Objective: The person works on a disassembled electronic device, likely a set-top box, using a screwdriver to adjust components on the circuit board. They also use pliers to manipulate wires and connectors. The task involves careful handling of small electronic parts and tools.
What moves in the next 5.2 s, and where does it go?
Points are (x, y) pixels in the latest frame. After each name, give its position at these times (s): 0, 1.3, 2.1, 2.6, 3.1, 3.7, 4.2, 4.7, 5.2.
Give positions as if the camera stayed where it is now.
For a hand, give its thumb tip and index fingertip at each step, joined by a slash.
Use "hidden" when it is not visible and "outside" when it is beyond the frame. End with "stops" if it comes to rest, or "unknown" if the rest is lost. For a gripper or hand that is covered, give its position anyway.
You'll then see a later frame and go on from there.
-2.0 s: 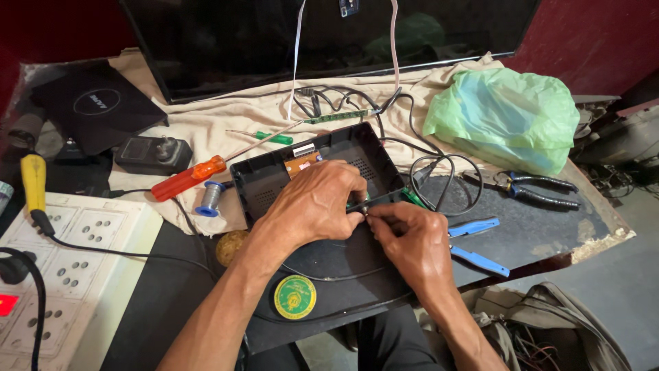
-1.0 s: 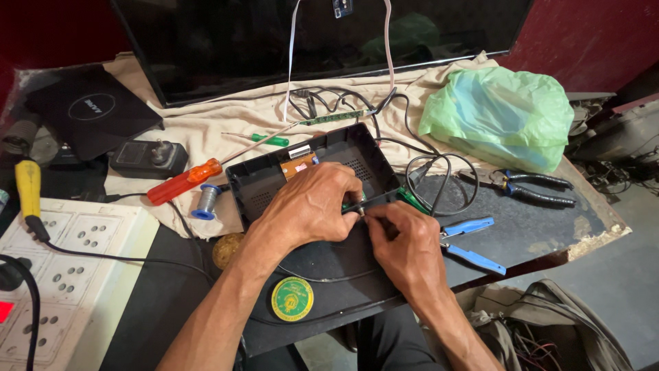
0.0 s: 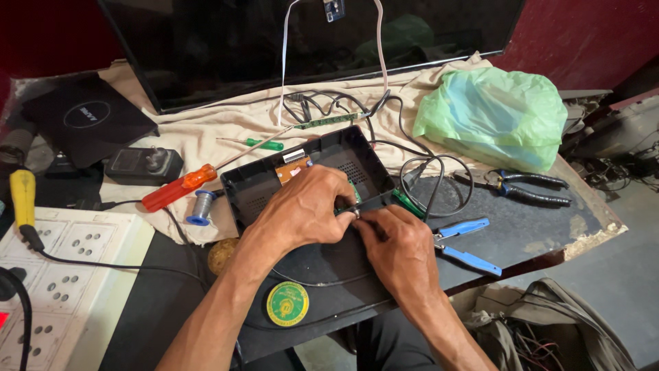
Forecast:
open black set-top box casing: (306, 188) (312, 187) (312, 187) (311, 187) (310, 188) (311, 187) (291, 166) stops
black cable with metal connector: (366, 220) (369, 218) (370, 218) (370, 218) (369, 218) (369, 215) (366, 184) (359, 185) (357, 184)
left hand: (348, 219)/(349, 202) (356, 208)/(354, 203) (357, 209)/(356, 201) (352, 212)/(356, 201) (350, 214)/(355, 201) (351, 207)/(358, 194) (336, 175)/(339, 163) (337, 176)/(342, 166) (337, 177)/(342, 168)
right hand: (358, 223)/(365, 215) (363, 223)/(368, 214) (366, 222)/(368, 215) (365, 221)/(371, 214) (365, 222)/(370, 215) (365, 218)/(371, 206) (361, 188)/(366, 175) (350, 185)/(352, 173) (348, 185)/(352, 174)

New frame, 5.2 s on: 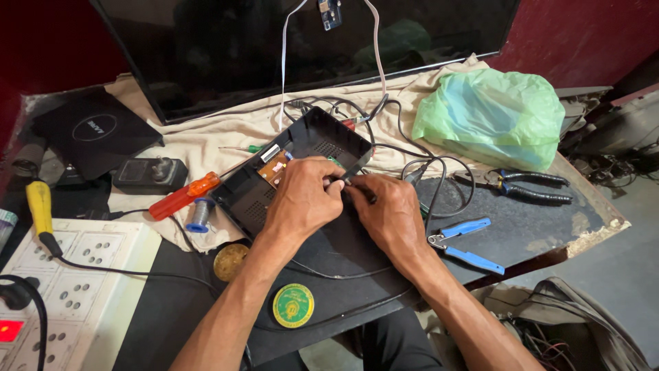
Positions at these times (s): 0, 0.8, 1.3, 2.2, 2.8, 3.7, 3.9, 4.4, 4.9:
right hand: (350, 188)/(353, 178) (350, 191)/(353, 179) (350, 191)/(352, 181) (355, 199)/(356, 180) (359, 200)/(358, 181) (352, 199)/(358, 189) (352, 201)/(359, 190) (349, 201)/(358, 186) (352, 203)/(355, 185)

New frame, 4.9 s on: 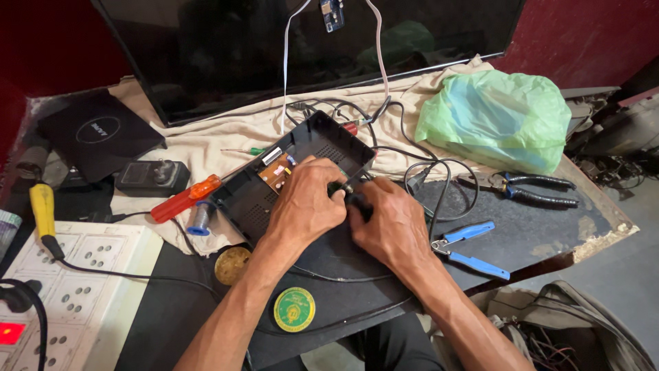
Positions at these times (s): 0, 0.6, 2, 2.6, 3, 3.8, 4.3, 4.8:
right hand: (353, 206)/(356, 189) (352, 205)/(357, 188) (353, 205)/(356, 185) (351, 205)/(356, 185) (351, 195)/(356, 186) stops

